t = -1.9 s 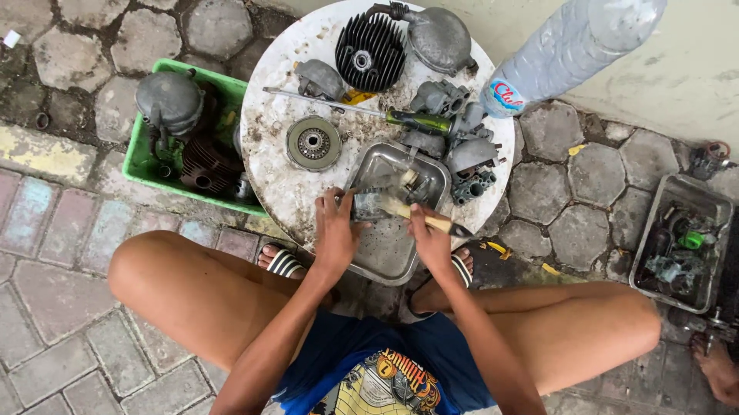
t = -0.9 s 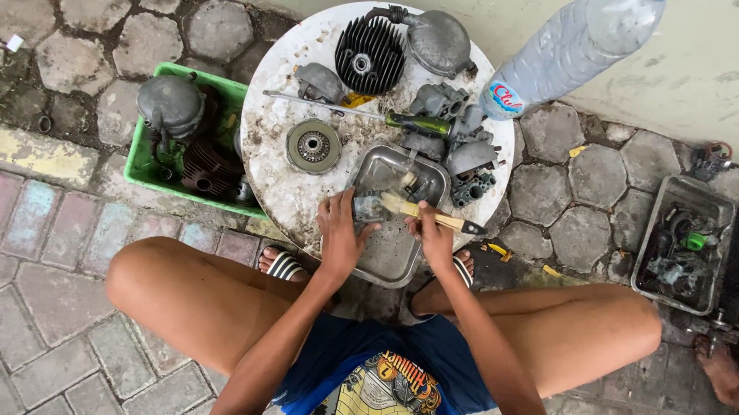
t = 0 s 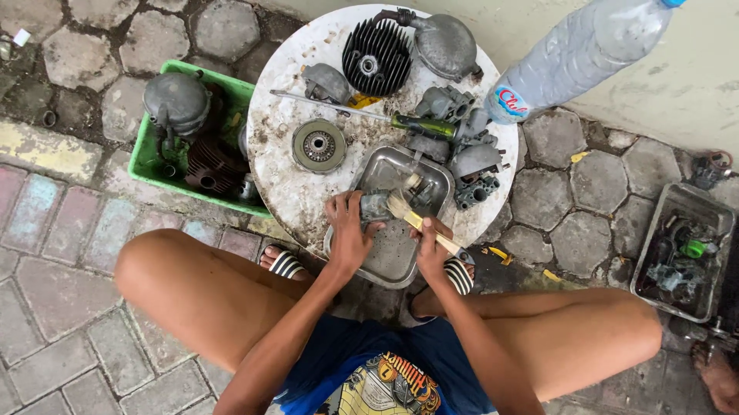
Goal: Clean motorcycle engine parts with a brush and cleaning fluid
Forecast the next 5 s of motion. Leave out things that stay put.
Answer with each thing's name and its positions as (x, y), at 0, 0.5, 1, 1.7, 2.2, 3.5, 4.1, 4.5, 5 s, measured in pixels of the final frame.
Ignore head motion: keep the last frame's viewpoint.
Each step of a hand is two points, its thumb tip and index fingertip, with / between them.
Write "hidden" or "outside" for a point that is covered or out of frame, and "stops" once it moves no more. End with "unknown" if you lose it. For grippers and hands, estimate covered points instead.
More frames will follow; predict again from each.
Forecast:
wooden-handled paintbrush: (426, 228) (421, 227) (417, 225) (437, 215) (419, 200) (393, 241) (389, 246) stops
small grey carburetor body: (374, 206) (374, 189) (370, 179) (367, 190) (363, 192) stops
shallow steel cleaning tray: (391, 216) (387, 211) (378, 204) stops
left hand: (382, 220)/(363, 192) (382, 205)/(368, 175) (377, 194)/(365, 166) (373, 199)/(355, 181) (373, 201)/(358, 180) (356, 198)/(353, 174) stops
right hand: (427, 221)/(413, 232) (423, 224)/(405, 232) (426, 217)/(399, 222) (429, 203)/(416, 218) (411, 188)/(402, 213) (390, 224)/(389, 242) (381, 231)/(383, 251) (375, 238)/(380, 249) (391, 227)/(391, 246)

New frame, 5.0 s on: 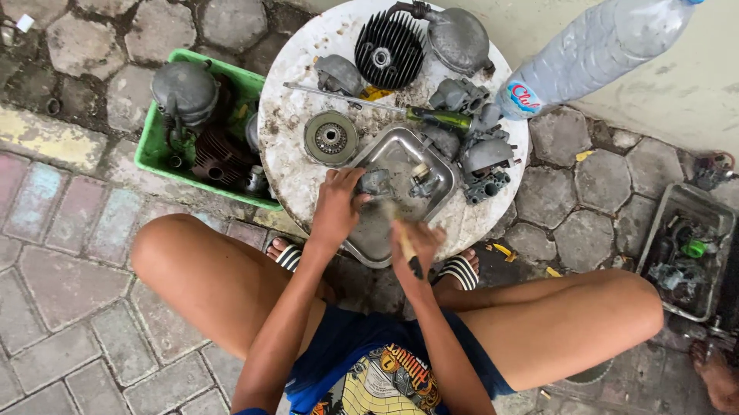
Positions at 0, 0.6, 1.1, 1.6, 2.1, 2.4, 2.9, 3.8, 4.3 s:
wooden-handled paintbrush: (404, 240) (391, 243) (403, 239) (414, 233) (404, 244) (411, 246) (429, 212) (419, 218) (421, 235)
left hand: (368, 191)/(364, 169) (368, 191)/(363, 170) (369, 191)/(364, 170) (370, 191)/(365, 169) (382, 201)/(368, 168) (382, 204)/(376, 170) (380, 203)/(384, 173) (382, 202)/(380, 171) (370, 198)/(359, 170)
right hand: (401, 219)/(401, 238) (381, 220)/(383, 236) (397, 216)/(394, 235) (411, 217)/(408, 234) (398, 228)/(395, 239) (398, 229)/(397, 238) (416, 192)/(422, 218) (417, 204)/(414, 230) (411, 223)/(408, 241)

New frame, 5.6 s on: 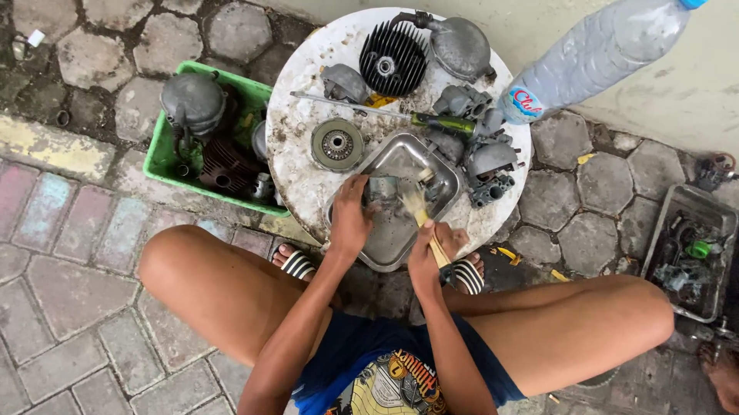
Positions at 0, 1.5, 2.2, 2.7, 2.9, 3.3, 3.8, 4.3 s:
wooden-handled paintbrush: (427, 232) (401, 169) (422, 206) (431, 228) (427, 227) (436, 218) (431, 195) (432, 193)
left hand: (374, 204)/(366, 174) (382, 205)/(353, 174) (388, 207)/(371, 173) (383, 213)/(369, 177) (385, 213)/(368, 176) (385, 213)/(366, 180) (389, 210)/(369, 179) (384, 204)/(370, 173)
right hand: (436, 220)/(425, 241) (376, 160)/(389, 181) (405, 191)/(413, 212) (426, 217)/(425, 233) (421, 215)/(424, 231) (430, 208)/(428, 224) (418, 184)/(422, 197) (419, 180)/(414, 195)

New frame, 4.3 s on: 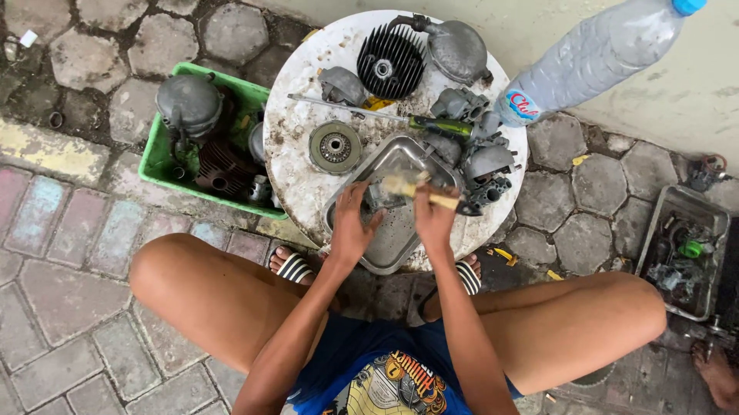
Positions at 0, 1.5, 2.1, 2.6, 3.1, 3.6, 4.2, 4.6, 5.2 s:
wooden-handled paintbrush: (430, 196) (428, 200) (430, 217) (431, 216) (407, 248) (414, 243) (409, 244) (414, 241) (420, 240)
left hand: (382, 207)/(368, 177) (384, 205)/(372, 178) (384, 206)/(372, 178) (385, 205)/(372, 178) (372, 194)/(368, 177) (373, 198)/(369, 179) (372, 200)/(370, 176) (373, 202)/(370, 178) (384, 205)/(373, 178)
right hand: (417, 184)/(412, 198) (422, 192)/(419, 178) (425, 198)/(420, 223) (423, 206)/(430, 231) (404, 232)/(400, 256) (410, 230)/(407, 251) (405, 227)/(403, 250) (407, 227)/(404, 250) (418, 230)/(418, 253)

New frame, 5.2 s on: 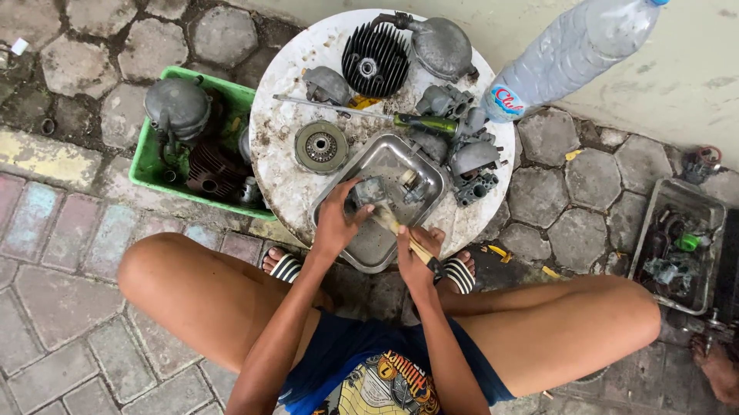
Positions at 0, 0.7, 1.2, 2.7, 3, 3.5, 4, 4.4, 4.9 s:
wooden-handled paintbrush: (406, 237) (419, 242) (423, 239) (431, 203) (432, 203) (417, 200) (409, 236) (374, 223) (412, 236)
left hand: (370, 204)/(359, 176) (379, 210)/(366, 186) (394, 201)/(372, 193) (381, 207)/(359, 181) (382, 208)/(359, 182) (383, 211)/(361, 182) (352, 203)/(356, 183) (343, 189)/(350, 178) (363, 184)/(359, 167)
right hand: (405, 228)/(405, 251) (415, 233)/(418, 255) (414, 226)/(412, 248) (426, 190)/(432, 201) (424, 194)/(423, 205) (409, 188)/(410, 210) (405, 229)/(399, 251) (370, 208)/(372, 225) (409, 225)/(402, 244)

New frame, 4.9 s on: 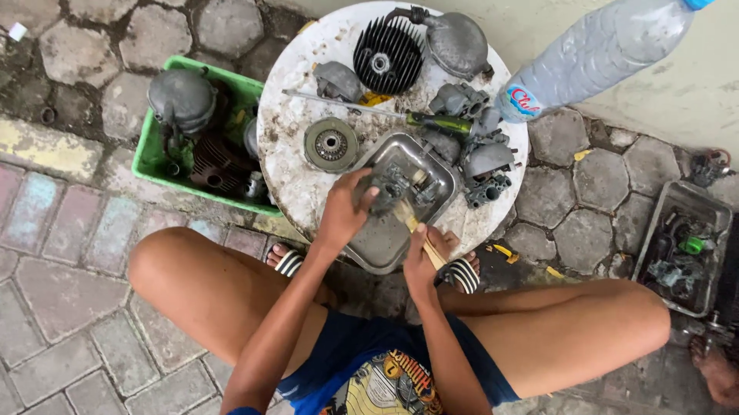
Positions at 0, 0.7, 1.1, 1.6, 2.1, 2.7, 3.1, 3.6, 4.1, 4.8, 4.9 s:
wooden-handled paintbrush: (423, 237) (426, 235) (430, 237) (430, 225) (429, 228) (424, 227) (429, 223) (430, 222) (420, 224) (427, 198) (428, 196)
left hand: (375, 185)/(370, 168) (398, 196)/(387, 173) (394, 196)/(383, 180) (388, 191)/(381, 178) (382, 187)/(376, 177) (380, 178)/(376, 172) (381, 181)/(375, 176) (389, 192)/(382, 183) (393, 193)/(383, 181) (395, 203)/(375, 175) (396, 204)/(376, 176)
right hand: (420, 226)/(412, 245) (421, 220)/(419, 243) (427, 220)/(426, 245) (430, 210)/(419, 230) (417, 212)/(418, 231) (407, 209)/(407, 233) (414, 211)/(414, 231) (419, 207)/(420, 228) (421, 209)/(414, 226) (417, 187)/(418, 206) (416, 183)/(417, 201)

